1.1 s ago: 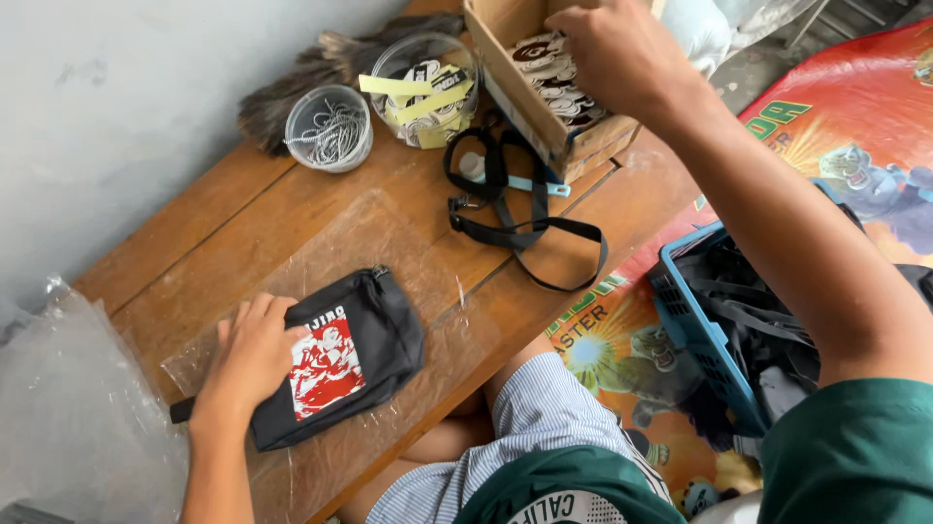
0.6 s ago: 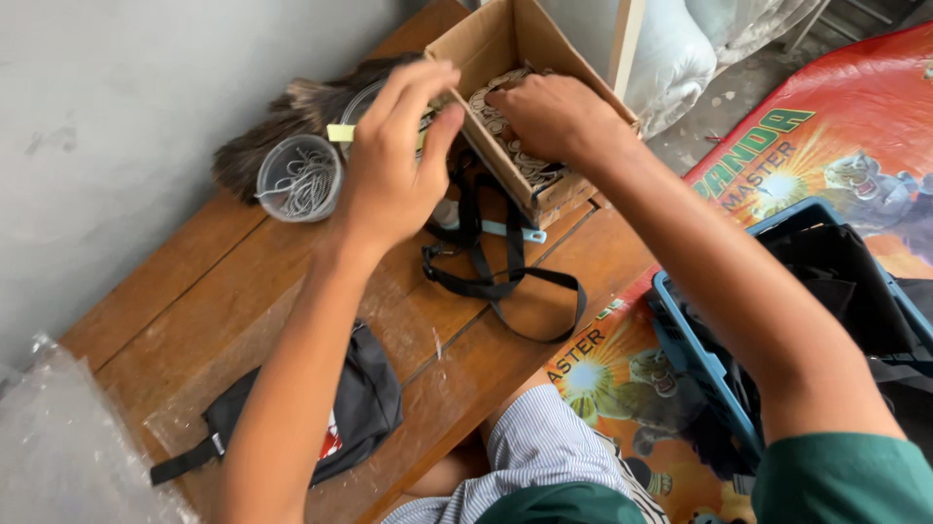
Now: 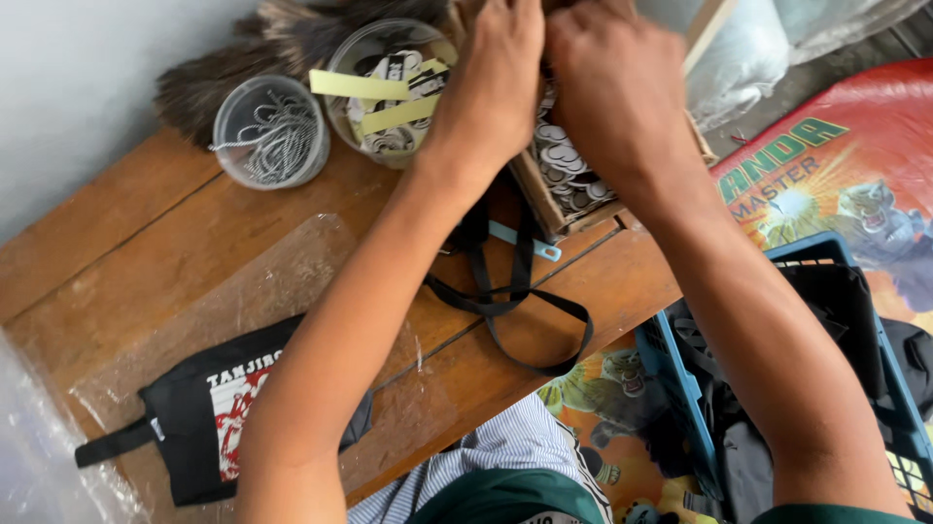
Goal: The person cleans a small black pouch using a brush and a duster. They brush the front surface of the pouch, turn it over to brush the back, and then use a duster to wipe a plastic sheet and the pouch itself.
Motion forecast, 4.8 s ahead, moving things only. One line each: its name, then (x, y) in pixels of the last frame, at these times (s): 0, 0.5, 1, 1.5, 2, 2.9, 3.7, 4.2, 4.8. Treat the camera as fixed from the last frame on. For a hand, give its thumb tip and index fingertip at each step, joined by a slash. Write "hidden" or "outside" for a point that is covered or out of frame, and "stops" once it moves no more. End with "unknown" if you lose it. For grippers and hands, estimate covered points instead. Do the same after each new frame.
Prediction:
white die-cut paper tag: hidden (454, 67) (101, 282) (114, 299) (114, 313) (127, 309) (132, 323) (139, 331) (139, 333)
thin tag string: hidden hidden hidden (243, 151) (141, 141) (135, 309) (142, 307) hidden hidden
left hand: (504, 63)/(543, 6) (444, 104)/(427, 86) (124, 309)/(120, 289) (138, 322)/(127, 303) (128, 324)/(132, 317) (135, 318)/(116, 293) (143, 326)/(131, 312) (146, 330)/(143, 320) (130, 342)/(152, 342)
right hand: (577, 82)/(568, 59) (597, 17)/outside (333, 187)/(328, 149) (242, 172)/(237, 148) (161, 141)/(175, 158) (137, 320)/(159, 315) (138, 318)/(161, 311) (140, 316)/(171, 314) (152, 306)/(186, 311)

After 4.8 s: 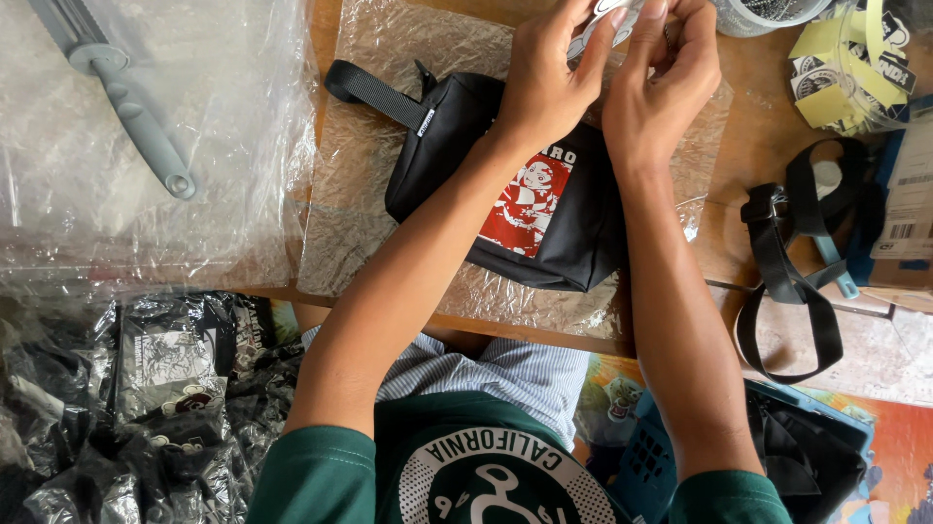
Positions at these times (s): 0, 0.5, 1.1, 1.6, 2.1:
left hand: (620, 19)/(608, 40) (618, 24)/(618, 31) (608, 28)/(622, 25) (588, 19)/(592, 25) (569, 18)/(565, 39)
right hand: (663, 8)/(651, 46) (665, 13)/(657, 53) (656, 26)/(654, 49) (673, 18)/(656, 36) (681, 18)/(669, 28)

